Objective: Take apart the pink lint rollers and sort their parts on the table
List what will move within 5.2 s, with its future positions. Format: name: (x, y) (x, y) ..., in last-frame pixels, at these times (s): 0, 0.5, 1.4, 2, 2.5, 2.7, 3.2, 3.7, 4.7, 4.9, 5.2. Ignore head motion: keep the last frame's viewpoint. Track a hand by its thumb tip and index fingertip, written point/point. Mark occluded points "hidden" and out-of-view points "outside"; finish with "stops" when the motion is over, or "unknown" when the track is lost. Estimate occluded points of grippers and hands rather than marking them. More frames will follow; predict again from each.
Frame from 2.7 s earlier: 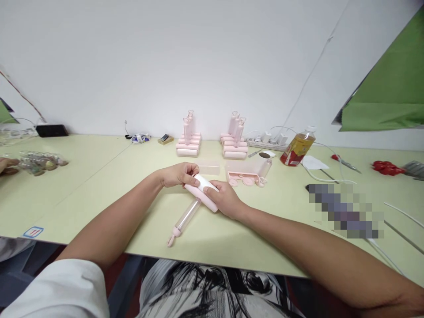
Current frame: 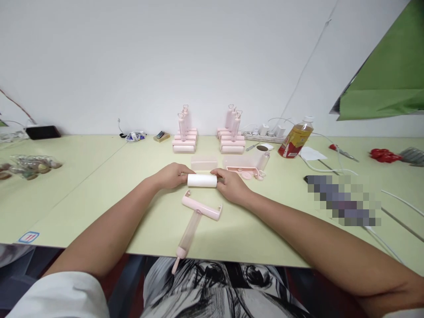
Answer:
white lint roll: (202, 181) (177, 156) (183, 151) stops
pink roller frame: (201, 208) (201, 208) (201, 208) (195, 182) (195, 167) (198, 175) (197, 162) (207, 171) (205, 169) (206, 168) (211, 168)
clear roller handle: (189, 231) (189, 231) (189, 231) (214, 194) (206, 175) (208, 178) (203, 196) (203, 195) (203, 186) (204, 181) (208, 184)
pink handle cap with hanging loop: (180, 256) (180, 256) (180, 256) (229, 206) (216, 181) (218, 181) hidden hidden hidden hidden hidden
pink round end cap: (187, 180) (199, 179) (199, 179) (199, 179) (199, 179) (199, 179) (199, 179) (199, 179) (199, 179) hidden hidden
left hand: (189, 179)/(196, 179) (173, 147)/(165, 152) (193, 180)/(189, 182) (204, 181)/(197, 184) (196, 164)/(198, 162) (202, 176)/(205, 175) (197, 161)/(195, 163) (203, 169)/(200, 170) (194, 177)/(193, 174) (190, 165)/(194, 166) (210, 188)/(213, 185)
right hand: (219, 183)/(210, 174) (218, 183)/(208, 173) (215, 185)/(209, 186) (218, 171)/(214, 169) (217, 184)/(212, 179) (214, 190)/(214, 189) (212, 201)/(211, 198) (210, 201)/(210, 200) (209, 193)/(208, 190) (208, 190)/(208, 186) (206, 189)/(206, 177)

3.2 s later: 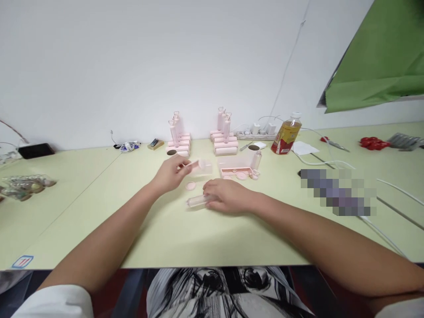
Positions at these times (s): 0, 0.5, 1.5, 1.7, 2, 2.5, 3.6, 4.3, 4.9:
pink roller frame: (189, 167) (202, 174) stops
clear roller handle: (197, 201) (198, 200) (199, 190) (199, 185) (202, 188) (205, 186) (201, 176) (197, 173) (199, 184)
left hand: (192, 166)/(190, 168) (199, 173)/(197, 173) (190, 182)/(190, 178) (185, 170)/(190, 171) (206, 191)/(209, 188) (208, 189)/(204, 191) (199, 181)/(198, 176) (201, 180)/(194, 168) (205, 186)/(200, 169)
right hand: (210, 204)/(209, 201) (208, 204)/(208, 203) (206, 197)/(206, 194) (205, 193)/(205, 189) (202, 193)/(202, 181) (208, 176)/(211, 197) (209, 175)/(206, 193) (210, 171)/(206, 183) (204, 178)/(202, 189)

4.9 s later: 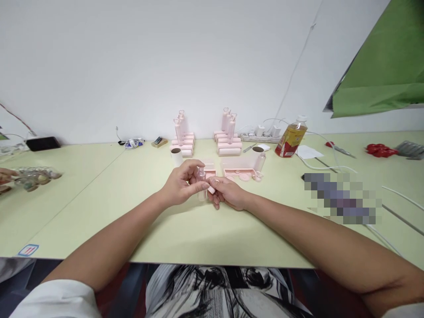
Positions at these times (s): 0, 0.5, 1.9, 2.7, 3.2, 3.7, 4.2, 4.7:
clear roller handle: (201, 183) (197, 196) (199, 178) (176, 160) stops
pink handle cap with hanging loop: (211, 189) (216, 184) (202, 162) (184, 157) hidden hidden hidden hidden
left hand: (207, 186)/(203, 168) (209, 193)/(209, 180) (203, 176)/(195, 162) (182, 163)/(173, 161) (182, 170)/(173, 172) (184, 175)/(175, 174) (181, 179)/(171, 180) (177, 177)/(171, 177)
right hand: (207, 178)/(204, 188) (213, 171)/(213, 180) (213, 178)/(207, 175) (202, 195)/(200, 194) (203, 198)/(201, 196) stops

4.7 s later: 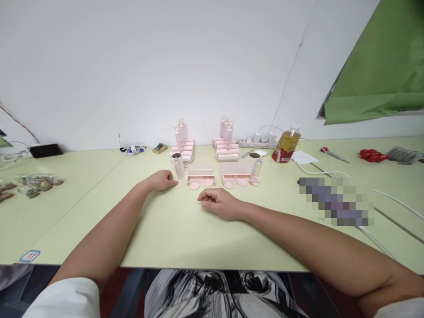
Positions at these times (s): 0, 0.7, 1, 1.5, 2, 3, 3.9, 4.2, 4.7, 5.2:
white lint roll: (177, 163) (177, 163) (177, 163) (177, 163) (177, 163) (155, 156) (203, 192) stops
left hand: (177, 182)/(171, 183) (170, 169)/(170, 168) (171, 172)/(164, 173) (177, 196)/(174, 195) (175, 190)/(171, 193) (153, 151)/(145, 148) (206, 195)/(204, 171) (206, 195)/(207, 171) (206, 195)/(206, 170) (190, 187)/(198, 178)
right hand: (201, 205)/(199, 203) (202, 206)/(199, 204) (201, 205)/(199, 204) (205, 196)/(203, 198) (209, 197)/(205, 194) (210, 199)/(204, 197) (212, 186)/(207, 178) (211, 186)/(206, 180) (209, 193)/(210, 173) (204, 200)/(201, 182)

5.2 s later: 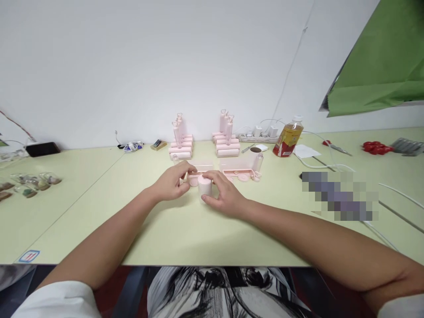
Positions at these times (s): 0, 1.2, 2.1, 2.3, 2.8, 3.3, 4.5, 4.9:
white lint roll: (205, 189) (208, 188) (213, 175) (213, 175) (217, 173) (215, 170) (223, 182) (226, 177)
pink roller frame: (201, 173) (201, 173) (201, 173) (201, 173) (201, 173) (201, 173) (202, 185) (208, 186)
pink round end cap: (193, 182) (189, 173) (197, 171) (197, 172) (203, 169) (199, 167) (215, 190) (216, 184)
pink round end cap: (205, 180) (217, 179) hidden hidden hidden hidden hidden hidden
left hand: (190, 184)/(197, 175) (199, 177)/(193, 171) (197, 178)/(196, 169) (198, 179)/(196, 169) (201, 187)/(202, 170) (187, 186)/(180, 185) (199, 185)/(206, 182) (207, 188)/(205, 190)
right hand: (204, 197)/(201, 178) (209, 188)/(208, 173) (221, 172)/(223, 170) (221, 173)/(222, 171) (225, 170)/(226, 169) (223, 173)/(226, 167) (232, 168)/(229, 173) (236, 165)/(235, 171)

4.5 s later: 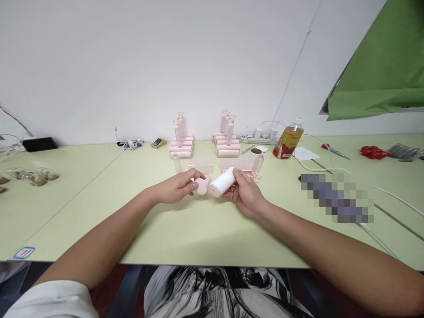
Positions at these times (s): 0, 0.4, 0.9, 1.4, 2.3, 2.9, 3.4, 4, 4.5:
white lint roll: (223, 182) (226, 177) (227, 178) (225, 179) (218, 189) (217, 198) (218, 198) (214, 200) (213, 200)
pink roller frame: (203, 184) (208, 186) (210, 172) (217, 173) (211, 195) (210, 207) (210, 207) (208, 210) (208, 210)
left hand: (199, 184)/(206, 181) (207, 187)/(205, 189) (206, 195)/(209, 195) (209, 195)/(209, 193) (219, 212)/(218, 173) (207, 185)/(212, 182) (208, 182)/(211, 184) (215, 200)/(214, 188) (213, 199)/(210, 189)
right hand: (233, 168)/(230, 173) (237, 165)/(235, 171) (231, 170)/(233, 169) (228, 173)/(229, 169) (213, 202)/(217, 171) (215, 209)/(207, 180) (216, 211)/(207, 177) (218, 215)/(203, 182) (218, 215)/(204, 181)

